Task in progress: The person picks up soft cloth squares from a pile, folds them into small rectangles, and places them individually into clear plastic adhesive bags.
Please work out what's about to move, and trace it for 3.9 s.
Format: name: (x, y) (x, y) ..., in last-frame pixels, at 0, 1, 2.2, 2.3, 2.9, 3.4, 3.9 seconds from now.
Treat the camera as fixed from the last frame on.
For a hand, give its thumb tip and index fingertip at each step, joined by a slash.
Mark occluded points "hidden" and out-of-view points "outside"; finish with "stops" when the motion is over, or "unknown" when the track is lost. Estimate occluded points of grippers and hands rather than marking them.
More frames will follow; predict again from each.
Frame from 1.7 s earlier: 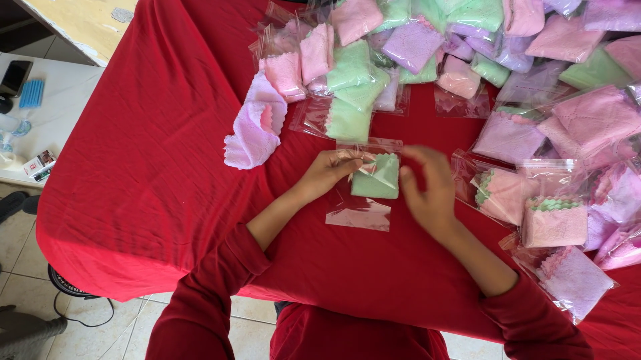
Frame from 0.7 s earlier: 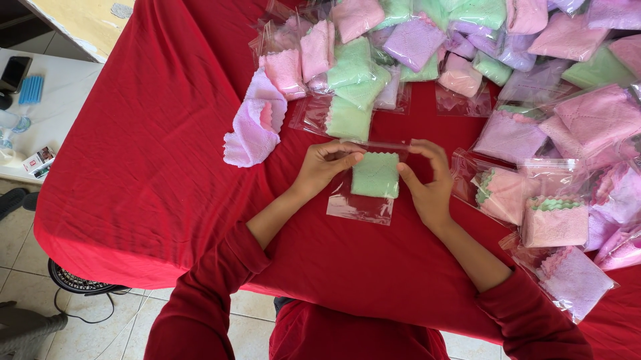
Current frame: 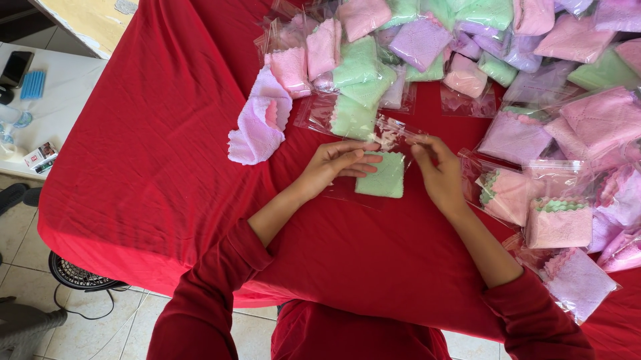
folded mint green cloth: (381, 175) (381, 175) (410, 183) (424, 170) (414, 149) (410, 164) (406, 165)
clear plastic adhesive bag: (369, 166) (379, 167) (394, 171) (394, 170) (391, 170) (387, 173) (385, 173)
left hand: (362, 152)/(377, 147) (364, 149)/(381, 151) (381, 167)/(392, 159) (380, 168)/(392, 157) (382, 176)/(391, 158) (383, 179)/(393, 158) (379, 174)/(390, 150)
right hand: (416, 147)/(412, 139) (388, 157)/(387, 146) (402, 183)/(397, 161) (427, 171)/(422, 156) (421, 152)/(434, 141) (404, 170)/(424, 145) (411, 166)/(422, 136)

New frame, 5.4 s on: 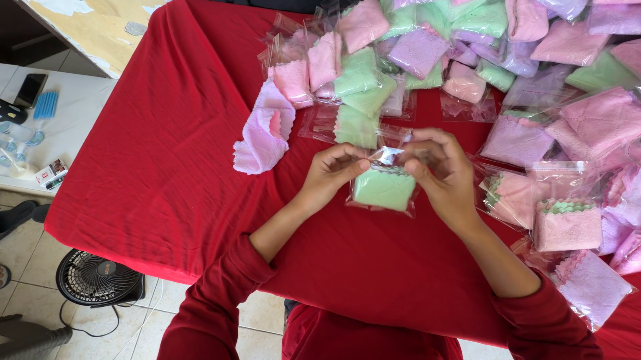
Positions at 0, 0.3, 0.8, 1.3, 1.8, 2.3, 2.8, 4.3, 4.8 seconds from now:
folded mint green cloth: (384, 188) (391, 183) (379, 186) (400, 165) (387, 184) (378, 152) (525, 53) hidden hidden
clear plastic adhesive bag: (385, 175) (393, 167) (385, 168) (411, 152) (390, 167) (376, 144) (525, 48) hidden hidden
lilac and pink scalloped cloth: (264, 131) (264, 131) (264, 131) (264, 131) (264, 131) (264, 131) (264, 131) (268, 121) (271, 119)
left hand: (367, 164)/(369, 157) (376, 177)/(377, 146) (362, 158)/(365, 163) (380, 181)/(380, 160) (374, 168)/(372, 155) (352, 140)/(353, 133) (402, 244)/(407, 190) (280, 136)/(264, 103) (278, 128)/(259, 112)
right hand: (406, 161)/(416, 131) (409, 155)/(411, 153) (398, 165)/(400, 161) (429, 143)/(436, 143) (398, 163)/(405, 149) (403, 164)/(406, 146) (543, 81)/(582, 64) (400, 204)/(394, 184) (400, 204)/(395, 185)

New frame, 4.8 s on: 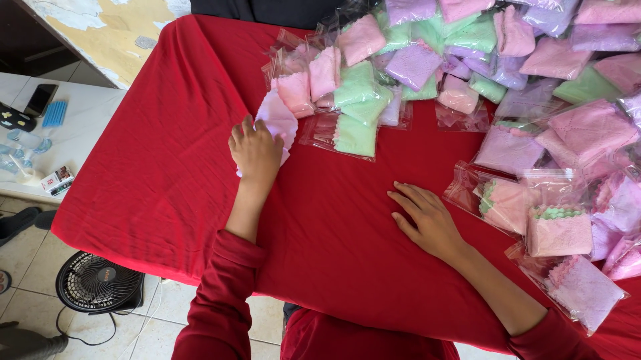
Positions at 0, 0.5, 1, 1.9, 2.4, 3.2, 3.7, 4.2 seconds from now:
lilac and pink scalloped cloth: (270, 132) (276, 132) (269, 143) (359, 233) (416, 168) (377, 225) stops
left hand: (277, 140)/(259, 125) (275, 145)/(280, 120) (245, 109)/(238, 108) (396, 228)/(393, 216) (336, 143)/(340, 132) (387, 239)/(385, 202) (330, 200)/(314, 169) (325, 203)/(312, 200)
right hand: (394, 215)/(389, 196) (394, 214)/(388, 195) (393, 213)/(387, 194) (408, 228)/(403, 212) (497, 168)/(496, 159) (388, 235)/(385, 206) (408, 225)/(424, 191) (409, 223)/(424, 190)

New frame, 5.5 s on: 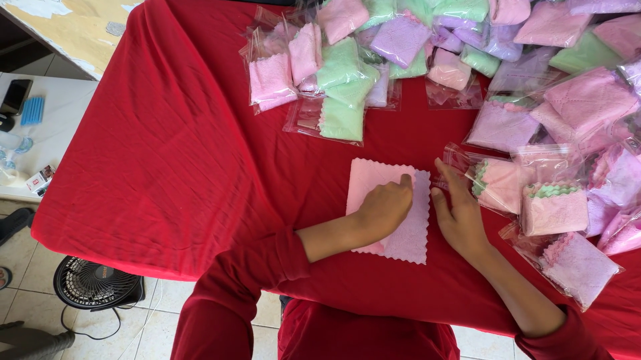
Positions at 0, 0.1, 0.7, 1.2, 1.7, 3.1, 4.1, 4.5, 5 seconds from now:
lilac and pink scalloped cloth: (388, 210) (388, 211) (386, 212) (386, 212) (386, 212) (366, 208) stops
left hand: (404, 202)/(401, 190) (407, 203)/(407, 193) (391, 226)/(403, 189) (366, 265)/(376, 177) (372, 231)/(373, 175) (361, 178)/(359, 150) (359, 186)/(384, 169) (363, 191)/(385, 181) (370, 211)/(393, 189)
right hand: (436, 192)/(437, 163) (441, 191)/(440, 162) (401, 214)/(405, 179) (385, 229)/(393, 182) (426, 209)/(439, 218) (363, 245)/(352, 206) (374, 247)/(355, 211) (359, 281)/(336, 243) (381, 248)/(363, 236)

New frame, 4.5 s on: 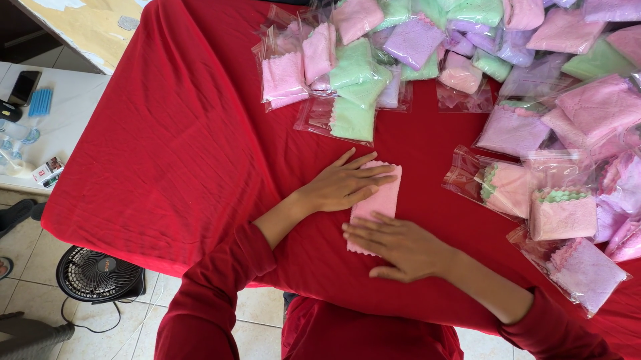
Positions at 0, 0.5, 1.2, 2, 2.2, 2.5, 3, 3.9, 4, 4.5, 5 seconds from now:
lilac and pink scalloped cloth: (374, 208) (374, 208) (374, 208) (385, 183) stops
clear plastic adhesive bag: (464, 94) (464, 94) (464, 94) (464, 94) (464, 94) (464, 94) (471, 95) (434, 123) (426, 136) (377, 175) (375, 180)
left hand: (373, 189)/(394, 180) (378, 210)/(402, 188) (370, 193)/(380, 199) (371, 181)/(370, 174) (376, 180)/(378, 155) (395, 212)/(407, 176) (395, 206)/(412, 182) (372, 174)/(393, 171) (366, 160)/(390, 163) (369, 168)/(379, 157) (363, 153)/(373, 147)
right hand: (366, 278)/(345, 239) (389, 246)/(371, 234) (389, 249)/(379, 241) (405, 183)/(406, 172) (404, 184)/(407, 170) (407, 182)/(409, 170) (453, 119)/(456, 104) (432, 149)/(428, 145) (425, 154)/(421, 148) (422, 159)/(419, 144) (405, 163)/(404, 162)

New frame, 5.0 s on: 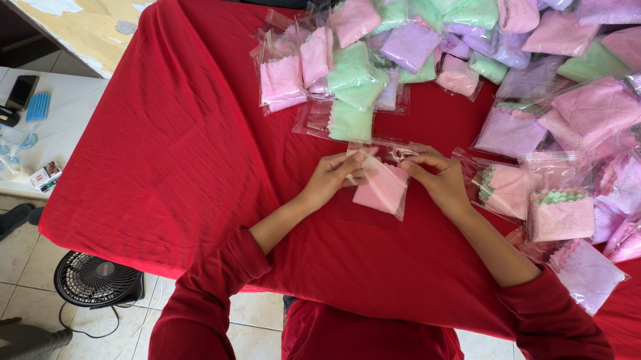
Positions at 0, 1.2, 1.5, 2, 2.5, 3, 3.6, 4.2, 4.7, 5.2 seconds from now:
lilac and pink scalloped cloth: (381, 187) (387, 196) (387, 197) (462, 119) (404, 152) (395, 162) (406, 174) (384, 186) (376, 200) (385, 149)
clear plastic adhesive bag: (375, 183) (371, 191) (372, 190) (372, 190) (372, 198) (372, 204) (369, 204) (366, 207) (362, 202) (369, 142)
left hand: (362, 156)/(372, 150) (362, 169)/(377, 157) (364, 174)/(377, 157) (365, 180)/(378, 156) (369, 185)/(381, 160) (371, 183)/(384, 165) (370, 184)/(383, 158) (370, 185)/(383, 165) (348, 150)/(378, 149) (361, 159)/(365, 144)
right hand: (404, 165)/(403, 164) (392, 192)/(393, 177) (396, 197)/(390, 186) (475, 130)/(495, 104) (421, 163)/(430, 125) (417, 173)/(423, 131) (416, 174)/(421, 132) (404, 182)/(403, 154) (397, 198)/(392, 190) (399, 167)/(404, 161)

